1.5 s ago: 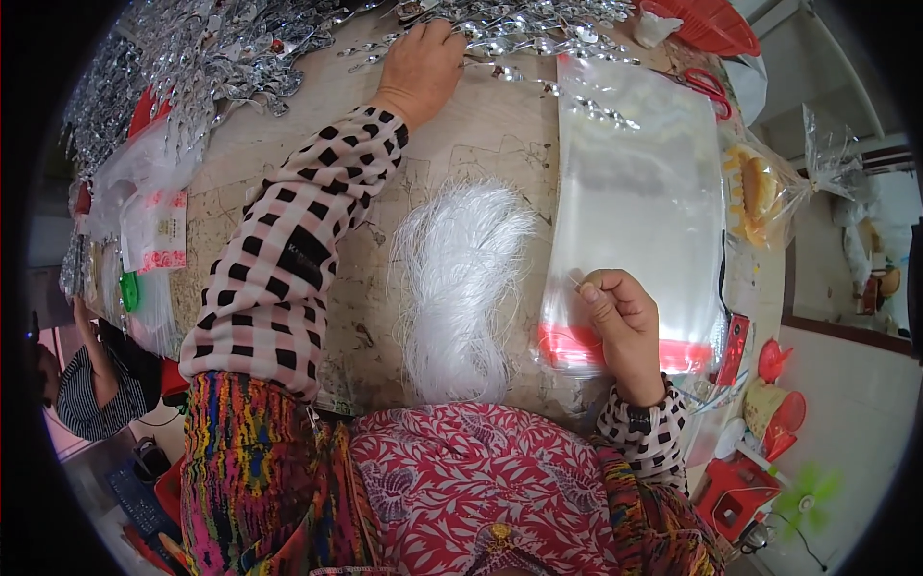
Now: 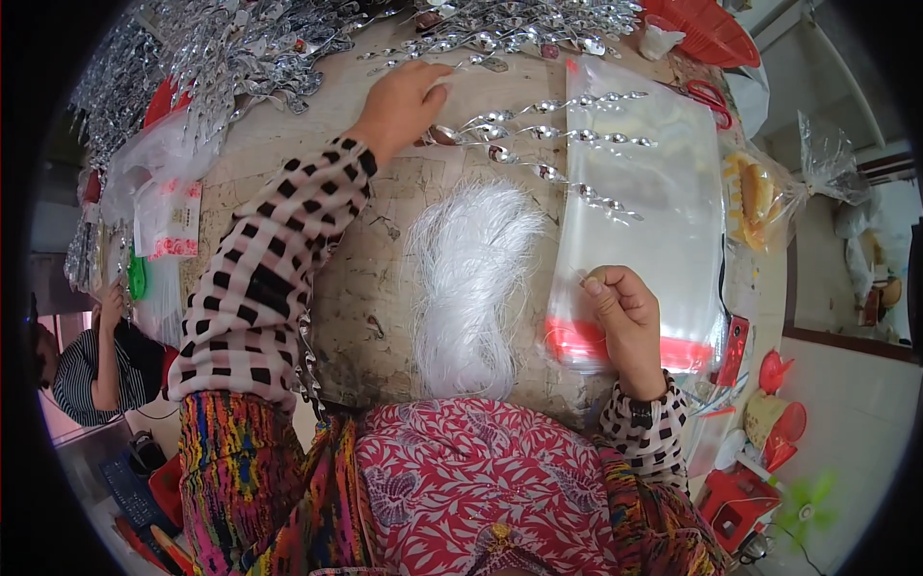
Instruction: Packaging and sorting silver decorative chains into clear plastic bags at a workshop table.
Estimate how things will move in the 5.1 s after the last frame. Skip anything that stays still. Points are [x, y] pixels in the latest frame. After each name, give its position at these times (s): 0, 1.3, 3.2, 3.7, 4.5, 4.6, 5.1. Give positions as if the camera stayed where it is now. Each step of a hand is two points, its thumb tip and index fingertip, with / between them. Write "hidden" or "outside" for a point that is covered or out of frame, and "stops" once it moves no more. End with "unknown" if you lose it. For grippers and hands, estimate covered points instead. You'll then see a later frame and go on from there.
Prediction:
silver twisted strip: hidden hidden hidden hidden [429, 34] [429, 34] [436, 52]
left hand: [445, 93]/[450, 71] [526, 37]/[538, 41] [400, 49]/[424, 37] [493, 40]/[493, 24] [511, 54]/[520, 42] [494, 49]/[501, 32] [504, 54]/[502, 39]

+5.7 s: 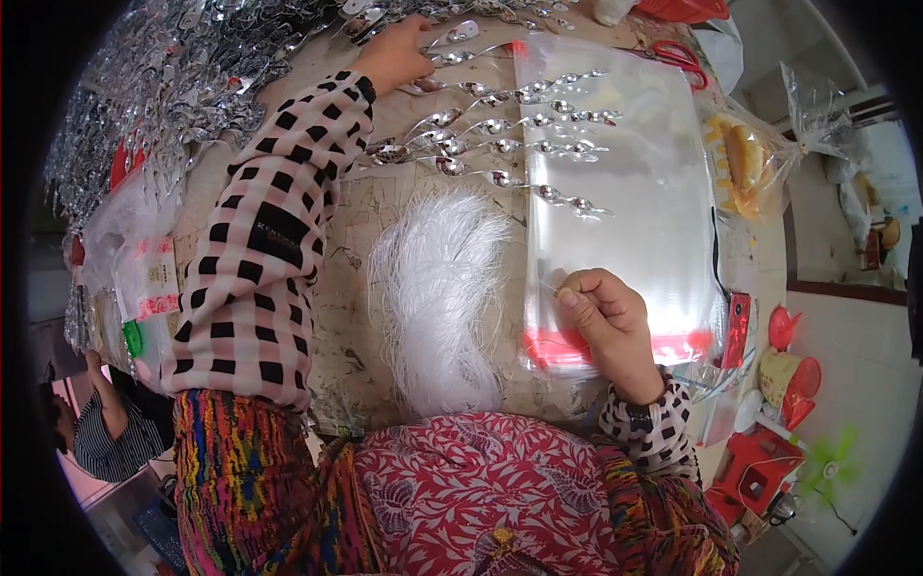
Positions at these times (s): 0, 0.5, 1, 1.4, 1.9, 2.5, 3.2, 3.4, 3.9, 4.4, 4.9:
bunch of silver twisted strips: [498, 134] [498, 134] [498, 134] [498, 134] [498, 134] [517, 159] [501, 116] [442, 53] [261, 89] [172, 219] [192, 367]
silver twisted strip: [404, 55] [409, 51] [222, 40] [461, 121] [472, 171] hidden hidden hidden hidden hidden hidden
thin white string: [554, 289] [556, 292] [555, 302] [555, 309] [554, 318] [564, 312] [561, 307] [557, 314] [559, 323] [545, 341] [542, 371]
left hand: [429, 58]/[425, 40] [381, 67]/[400, 40] [215, 6]/outside [414, 84]/[415, 83] [435, 145]/[444, 140] [513, 213]/[501, 83] [509, 136]/[516, 100] [462, 88]/[455, 50] [309, 66]/[273, 41] [151, 180]/[141, 153] [196, 376]/[175, 370]
right hand: [567, 296]/[564, 299] [568, 300]/[564, 303] [567, 306]/[564, 311] [569, 319]/[564, 320] [568, 326]/[563, 327] [578, 322]/[572, 322] [573, 316]/[568, 316] [569, 321]/[564, 321] [570, 330]/[564, 328] [554, 345]/[549, 343] [555, 372]/[550, 370]

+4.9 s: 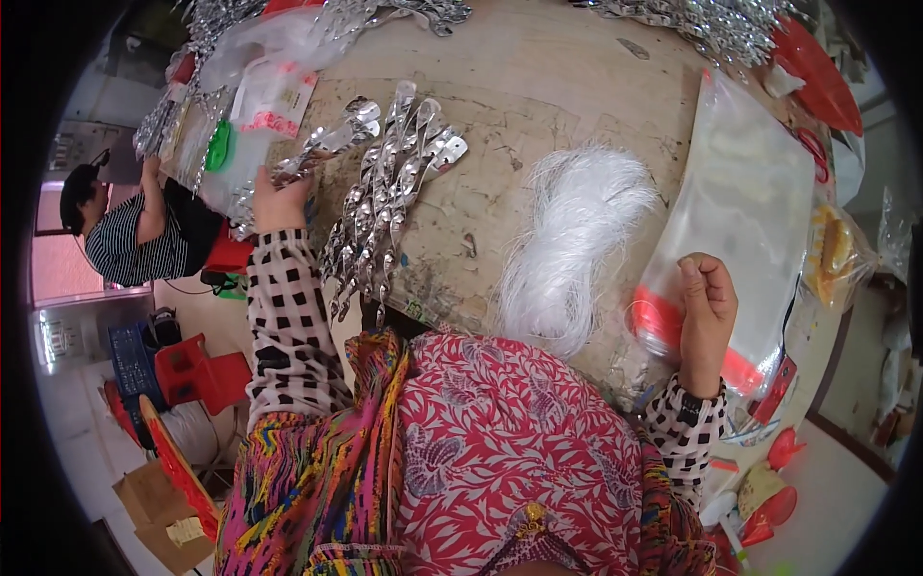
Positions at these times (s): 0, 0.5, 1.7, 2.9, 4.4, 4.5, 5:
bunch of silver twisted strips: [306, 158] [307, 169] [347, 167] [349, 183] stops
thin white string: [679, 262] [671, 272] [690, 257] [688, 252] [684, 234] [682, 232] [680, 260]
left hand: [304, 167]/[281, 157] [308, 200]/[292, 182] [349, 162]/[328, 138] [384, 39]/[379, 14] outside outside outside
right hand: [690, 265]/[684, 265] [681, 272]/[676, 272] [698, 263]/[693, 266] [691, 257]/[687, 260] [690, 240]/[688, 242] [689, 236]/[687, 239] [688, 265]/[684, 268]

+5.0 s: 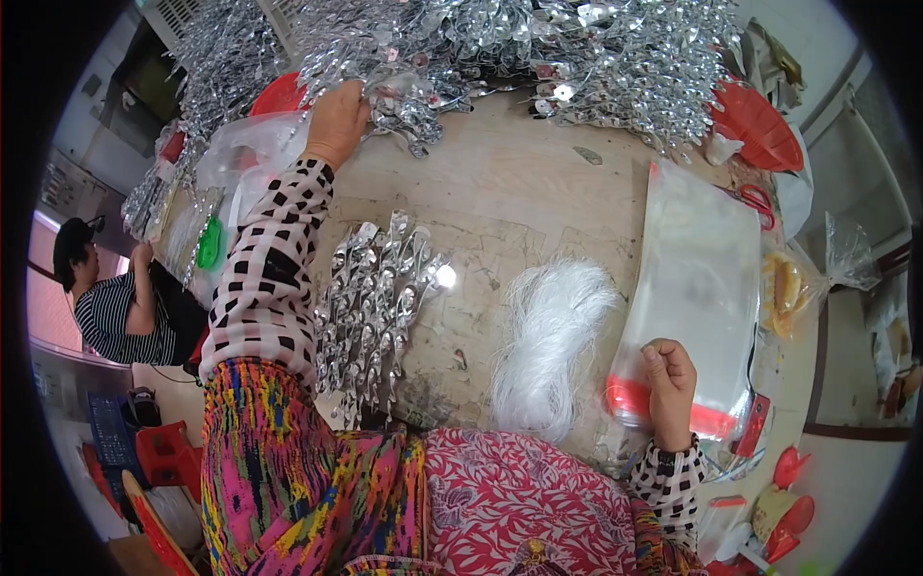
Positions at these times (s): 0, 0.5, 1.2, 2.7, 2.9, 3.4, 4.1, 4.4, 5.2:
silver twisted strip: [368, 94] [337, 207] [335, 299] [420, 465] [438, 452] [448, 474] [462, 466] [459, 471] [385, 441]
thin white string: [643, 347] [637, 364] [633, 373] [622, 369] [584, 411] [517, 473] [509, 453] [499, 451] [510, 446]
left hand: [366, 104]/[362, 87] [359, 221]/[350, 209] [355, 301]/[347, 288] [436, 455]/[448, 455] [452, 442]/[466, 440] [450, 471]/[473, 442] [463, 473]/[477, 433] [474, 481]/[483, 439] [396, 452]/[391, 411]
right hand: [650, 350]/[647, 352] [645, 365]/[641, 364] [639, 375]/[636, 373] [629, 373]/[625, 369] [593, 418]/[591, 412] [522, 483]/[526, 474] [518, 463]/[520, 456] [509, 462]/[510, 454] [532, 433]/[528, 424]

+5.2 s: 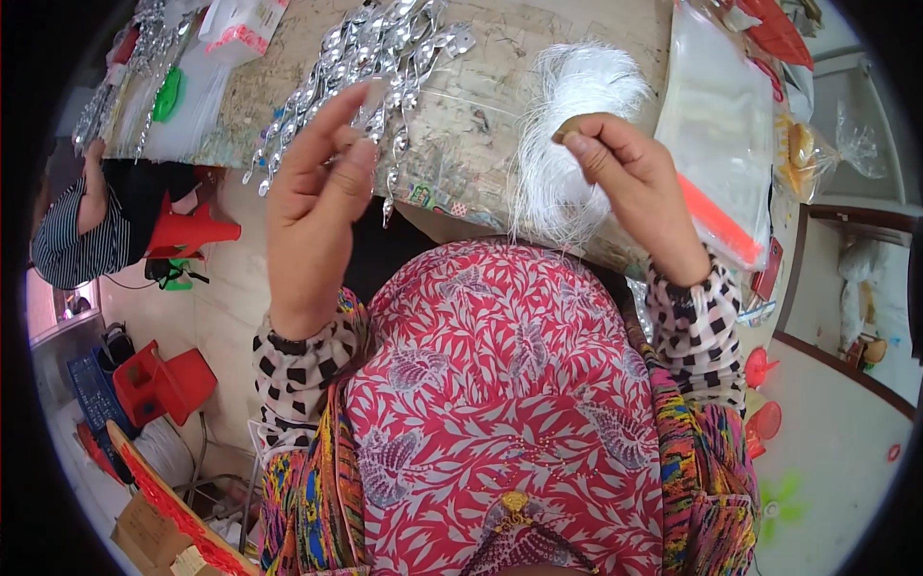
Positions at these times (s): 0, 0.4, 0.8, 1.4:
silver twisted strip: [353, 137] [358, 149] [342, 248] [366, 242]
thin white string: [548, 138] [481, 103] [539, 118] [488, 175]
left hand: [371, 151]/[367, 87] [371, 162]/[381, 111] [421, 201]/[452, 160] [433, 227]/[475, 185]
right hand: [573, 136]/[561, 135] [527, 107]/[507, 87] [608, 95]/[595, 79] [509, 178]/[503, 165]

